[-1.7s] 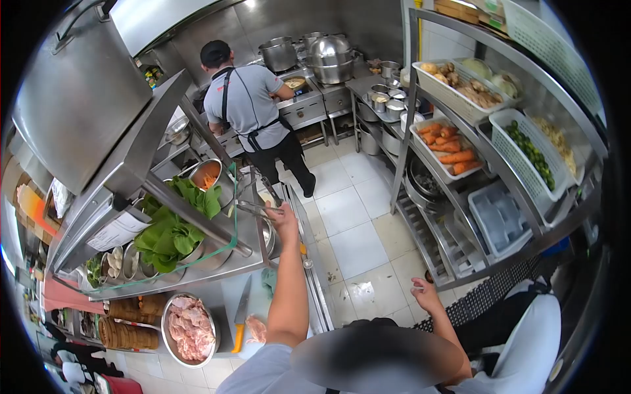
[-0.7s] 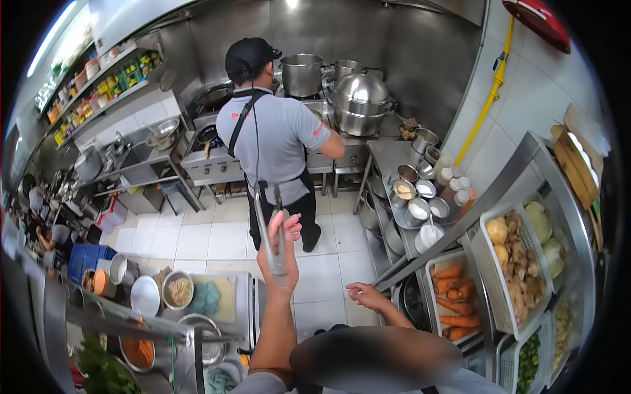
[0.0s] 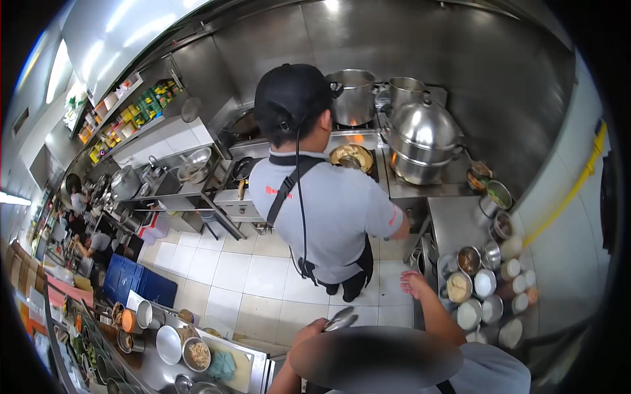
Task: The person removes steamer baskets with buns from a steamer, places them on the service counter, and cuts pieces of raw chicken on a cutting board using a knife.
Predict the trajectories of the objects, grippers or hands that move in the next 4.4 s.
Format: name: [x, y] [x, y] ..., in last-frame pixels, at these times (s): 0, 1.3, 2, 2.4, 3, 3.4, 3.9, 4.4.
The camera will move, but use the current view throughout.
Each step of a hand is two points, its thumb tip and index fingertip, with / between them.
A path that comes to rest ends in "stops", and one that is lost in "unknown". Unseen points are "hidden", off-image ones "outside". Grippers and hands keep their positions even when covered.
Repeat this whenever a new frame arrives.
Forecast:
metal tongs with black tips: [336, 321] hidden hidden hidden [399, 157] [403, 141] [408, 121] [411, 103]
domed steel steamer lid: [424, 125] [424, 125] [420, 128] [419, 127] [434, 107] stops
bamboo basket with two large buns: hidden hidden hidden hidden [418, 139] [418, 139] [418, 139] [427, 119]
left hand: [323, 333]/[326, 317] [362, 214]/[359, 210] [365, 196]/[363, 198] [358, 198]/[357, 195] [401, 164]/[392, 160] [401, 123]/[394, 120] [404, 121]/[399, 117] [411, 104]/[401, 100]
right hand: [404, 273]/[401, 271] [431, 100]/[432, 100] [425, 96]/[429, 91] [424, 96]/[428, 91] [454, 81]/[456, 85] stops

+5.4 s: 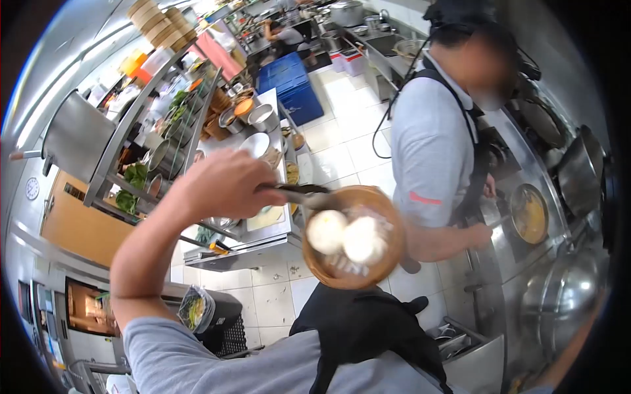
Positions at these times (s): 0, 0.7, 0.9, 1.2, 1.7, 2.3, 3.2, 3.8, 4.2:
metal tongs with black tips: [294, 194] [399, 272] [413, 282] [427, 292] [574, 262] [583, 259] [598, 253] [553, 239] [306, 198]
domed steel steamer lid: [562, 300] [565, 306] [573, 300] [573, 295] hidden hidden hidden [577, 292] [562, 300]
bamboo basket with two large buns: [353, 237] [253, 223] [259, 219] hidden hidden hidden hidden hidden hidden
paper-lined bamboo basket with small dumplings: [585, 288] [585, 288] [585, 288] [585, 288] [585, 288] [581, 285] [586, 292] [540, 304] [343, 248]
left hand: [278, 197]/[262, 188] [241, 232]/[230, 230] [273, 238]/[259, 233] [427, 293]/[413, 288] [572, 268]/[564, 259] [592, 260]/[591, 248] [601, 249]/[602, 228] [549, 241]/[546, 208] [293, 205]/[264, 190]

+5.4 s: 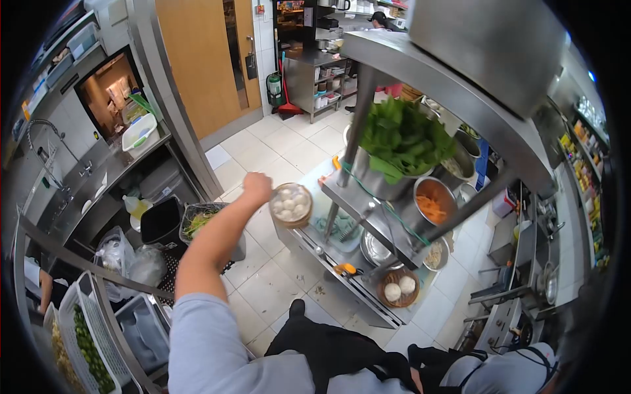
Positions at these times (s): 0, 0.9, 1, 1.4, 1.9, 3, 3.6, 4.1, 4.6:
metal tongs with black tips: hidden [395, 316] [414, 333] [431, 330] [413, 326] [372, 290] [372, 290] hidden hidden
bamboo basket with two large buns: [398, 289] [398, 289] [398, 289] [398, 289] [401, 286] [343, 317] [249, 243] [233, 182] [257, 150]
paper-lined bamboo basket with small dumplings: [291, 205] [311, 200] stops
left hand: [267, 189]/[263, 186] [384, 295]/[389, 292] [413, 307]/[417, 306] [427, 308]/[430, 307] [414, 306]/[416, 305] [327, 312]/[326, 306] [237, 249]/[241, 254] [222, 186]/[227, 192] [249, 151]/[251, 157]
right hand: [403, 359]/[401, 361] [408, 333]/[407, 333] [411, 330]/[411, 330] [409, 336]/[407, 336] [400, 300]/[401, 301] [358, 327]/[360, 320] [339, 313]/[340, 312] [305, 325]/[304, 327] [252, 253]/[253, 256]

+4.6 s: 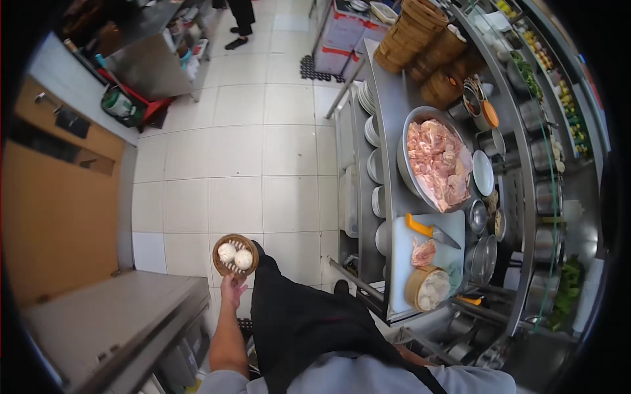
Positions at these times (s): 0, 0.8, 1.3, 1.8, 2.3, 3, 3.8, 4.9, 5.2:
bamboo basket with two large buns: [236, 256] [243, 205] [283, 194] [292, 197] [371, 278] [379, 334] [454, 187] hidden hidden
paper-lined bamboo basket with small dumplings: [428, 289] [428, 289] [428, 289] [428, 289] [428, 289] [432, 294] [463, 137] outside [172, 7]
white plate: hidden hidden hidden hidden [345, 281] [368, 328] [432, 189] outside [178, 7]
left hand: [231, 271]/[235, 267] [225, 215]/[227, 215] [260, 193]/[257, 195] [266, 188]/[267, 187] [348, 248]/[343, 245] [445, 277]/[439, 271] [474, 98]/[466, 93] outside/[204, 2] [156, 12]/[163, 16]
right hand: [385, 347]/[384, 345] [392, 255]/[392, 253] [387, 264]/[387, 261] [391, 271]/[394, 269] [350, 300]/[350, 294] [364, 351]/[367, 342] [455, 214]/[449, 202] outside [185, 1]/[181, 7]

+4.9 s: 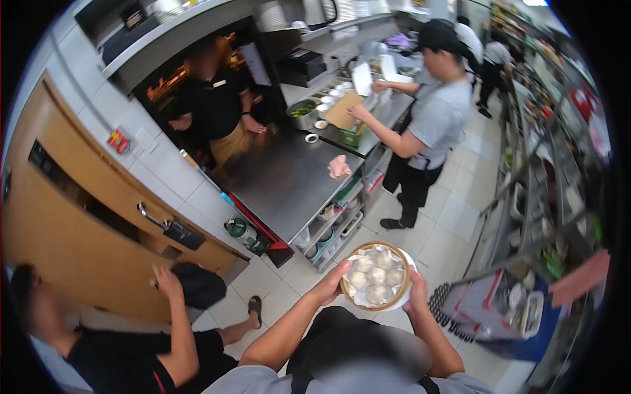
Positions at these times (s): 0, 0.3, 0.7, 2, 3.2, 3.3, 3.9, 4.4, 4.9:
paper-lined bamboo basket with small dumplings: [376, 276] [322, 214] [299, 180] stops
white plate: [385, 283] [332, 222] [309, 194] [305, 192] hidden hidden hidden hidden hidden
left hand: [348, 261]/[362, 260] [297, 213]/[311, 213] [280, 183]/[289, 190] outside unknown
right hand: [411, 265]/[402, 258] [350, 202]/[343, 204] [316, 169]/[312, 177] [343, 285]/[344, 283] outside outside unknown

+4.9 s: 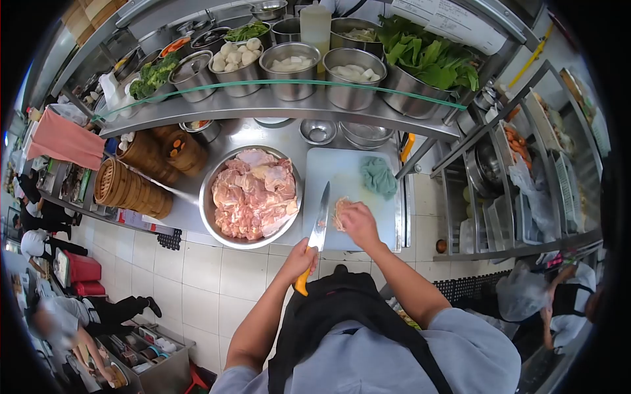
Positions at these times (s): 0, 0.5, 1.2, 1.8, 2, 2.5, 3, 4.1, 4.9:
knife with orange handle: [315, 236] [317, 226] [334, 218] [324, 237] [320, 218] [324, 228] [321, 224] [319, 222] [324, 242]
left hand: [317, 247]/[315, 248] [315, 239]/[309, 237] [322, 243]/[319, 239] [313, 260]/[307, 257] [312, 241]/[305, 239] [312, 255]/[308, 252] [307, 254]/[302, 250] [309, 248]/[303, 247] [311, 270]/[305, 268]
right hand: [344, 214]/[346, 208] [349, 203]/[345, 200] [344, 216]/[341, 211] [345, 212]/[344, 206] [342, 218]/[342, 210] [335, 210]/[336, 209] [343, 215]/[342, 208] [343, 216]/[341, 210] [337, 225]/[335, 220]

